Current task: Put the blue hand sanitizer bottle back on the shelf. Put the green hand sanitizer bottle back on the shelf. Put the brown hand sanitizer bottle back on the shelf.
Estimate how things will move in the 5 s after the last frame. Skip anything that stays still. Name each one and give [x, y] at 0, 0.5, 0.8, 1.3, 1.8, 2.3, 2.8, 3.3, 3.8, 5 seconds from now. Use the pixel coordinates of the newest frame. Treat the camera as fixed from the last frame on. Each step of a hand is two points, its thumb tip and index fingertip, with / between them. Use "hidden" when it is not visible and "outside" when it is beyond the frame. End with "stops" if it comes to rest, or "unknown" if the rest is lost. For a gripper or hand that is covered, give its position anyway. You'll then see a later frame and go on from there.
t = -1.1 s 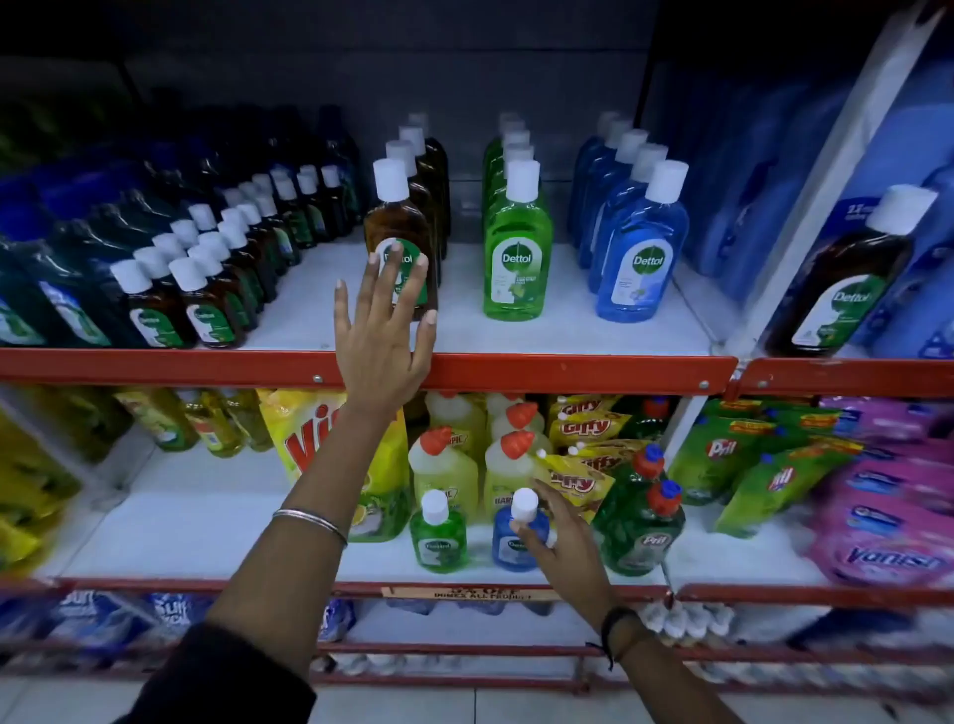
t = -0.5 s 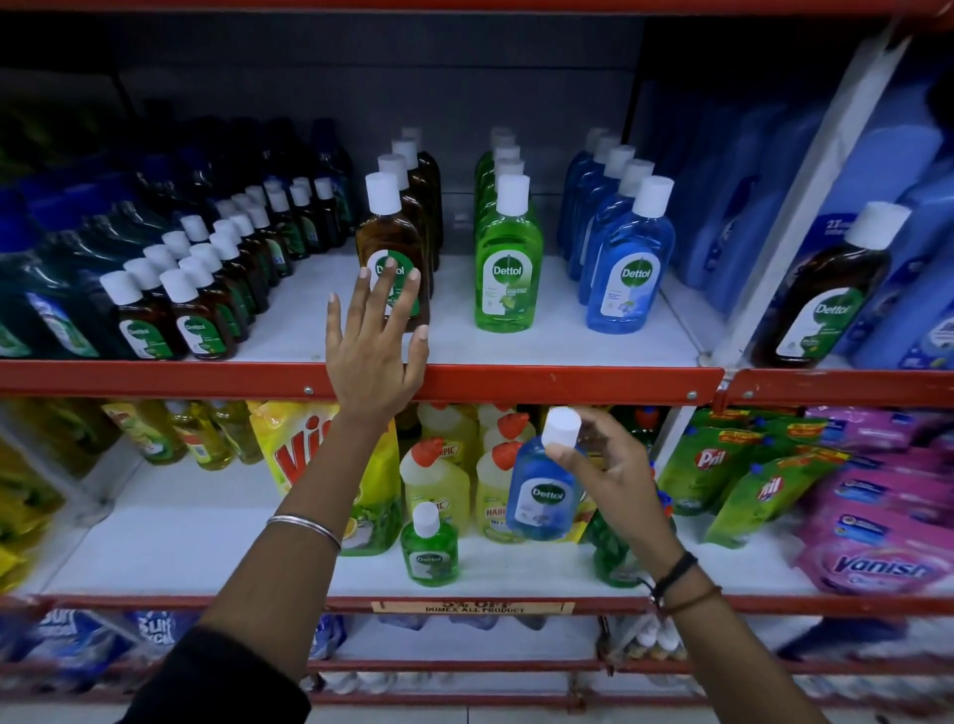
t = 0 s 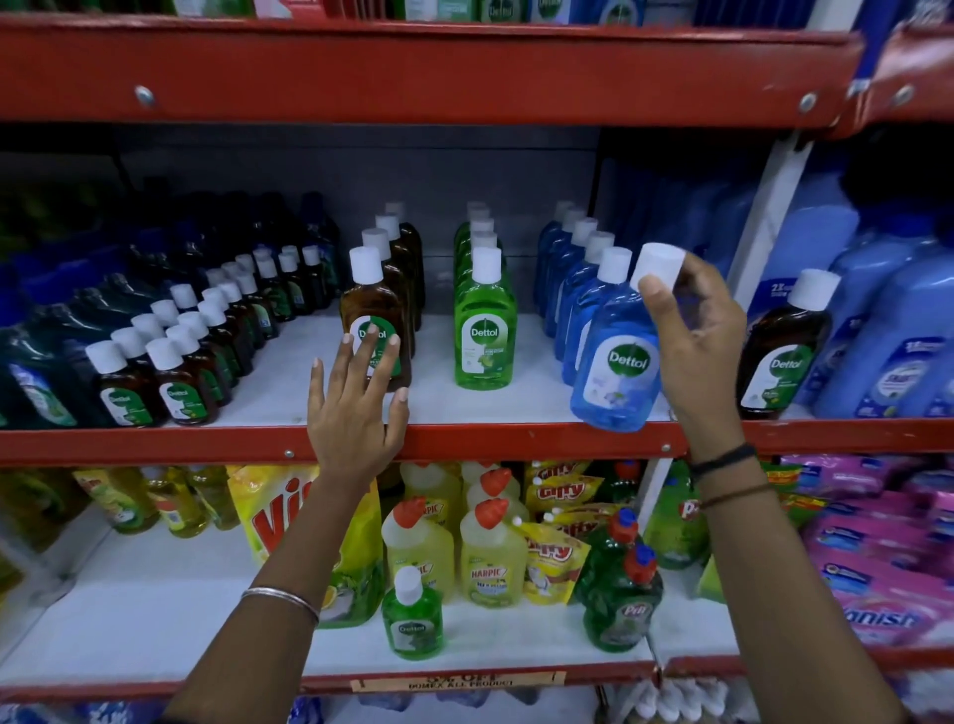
green Dettol bottle: [413, 618] [413, 618] [413, 618] [413, 618] [420, 605] [461, 474] [492, 348] [487, 352] [478, 344] [478, 344]
brown Dettol bottle: [784, 355] [784, 355] [784, 355] [784, 355] [784, 355] [784, 355] [784, 355] [784, 355] [773, 355] [491, 365]
left hand: [399, 382]/[388, 333] [398, 384]/[387, 333] [398, 383]/[387, 333] [397, 384]/[385, 334] [396, 385]/[386, 334] [398, 384]/[390, 337] [396, 386]/[389, 337] [398, 386]/[389, 338] [395, 388]/[386, 343] [326, 390]/[314, 344]
right hand: [652, 278]/[654, 258] [613, 297]/[631, 274] [628, 315]/[649, 286] [396, 593]/[404, 559] [404, 590]/[410, 558] [448, 416]/[457, 374] [485, 288]/[499, 257] [501, 300]/[511, 270] [802, 284]/[840, 253] [474, 272]/[516, 238]

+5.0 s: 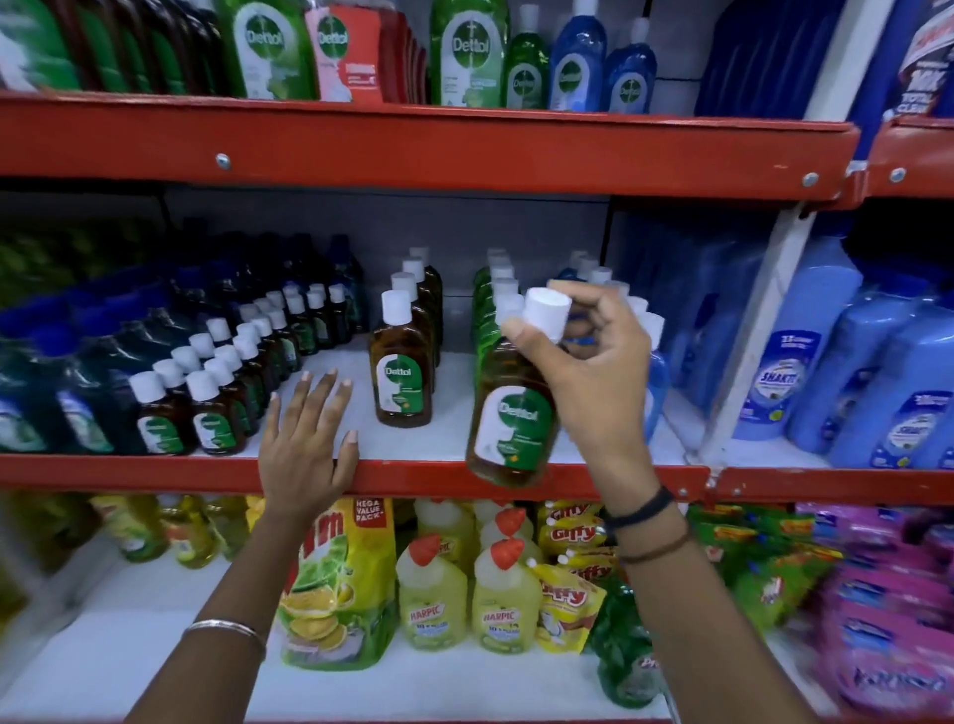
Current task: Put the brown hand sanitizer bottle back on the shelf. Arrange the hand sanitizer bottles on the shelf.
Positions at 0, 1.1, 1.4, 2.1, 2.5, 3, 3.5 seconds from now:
blue Dettol bottle: [653, 385] [653, 385] [653, 385] [653, 385] [653, 385] [653, 385] [636, 395]
green Dettol bottle: [490, 358] [490, 358] [490, 358] [509, 394] stops
brown Dettol bottle: [517, 406] [393, 395] stops
left hand: [353, 424]/[343, 379] [348, 399]/[353, 352] [346, 399]/[356, 354] [476, 377]/[482, 350] [472, 382]/[480, 357] [608, 394]/[603, 369] [616, 375]/[613, 360]
right hand: [509, 321]/[548, 292] [419, 385]/[411, 367] [420, 382]/[415, 362] [567, 391]/[548, 366] [582, 387]/[546, 361] [711, 414]/[685, 378] [757, 395]/[670, 372]

